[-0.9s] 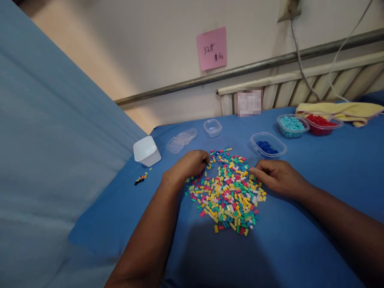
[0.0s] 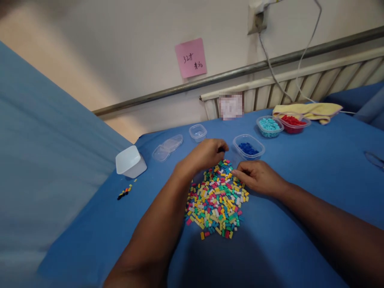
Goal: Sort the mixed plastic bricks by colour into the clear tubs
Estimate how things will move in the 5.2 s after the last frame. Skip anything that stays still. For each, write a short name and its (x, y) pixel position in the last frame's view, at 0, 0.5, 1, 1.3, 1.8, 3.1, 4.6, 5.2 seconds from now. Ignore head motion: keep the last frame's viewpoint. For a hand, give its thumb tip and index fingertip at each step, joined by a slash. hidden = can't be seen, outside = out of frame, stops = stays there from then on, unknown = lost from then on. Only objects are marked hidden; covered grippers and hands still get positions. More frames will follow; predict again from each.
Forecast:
left hand: (222, 154)/(228, 152) (217, 142)/(223, 141) (200, 160)/(203, 160) (198, 157)/(201, 157) (203, 156)/(207, 154) (206, 170)/(211, 171) (209, 185)/(209, 187) (207, 168)/(213, 167)

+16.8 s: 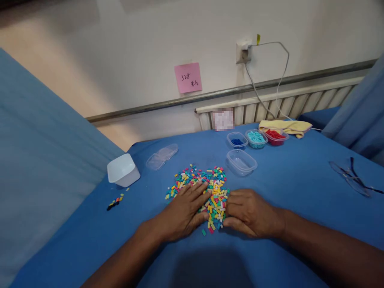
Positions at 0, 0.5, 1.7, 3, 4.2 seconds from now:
pile of mixed-colour plastic bricks: (202, 194) (205, 200) (206, 204) (201, 197) (204, 196)
left hand: (209, 217)/(213, 193) (200, 173)/(193, 164) (207, 188)/(203, 174) (217, 240)/(213, 203) (222, 200)/(215, 181)
right hand: (224, 225)/(229, 223) (232, 212)/(246, 216) (246, 169)/(245, 158) (231, 223)/(215, 208) (237, 210)/(237, 210)

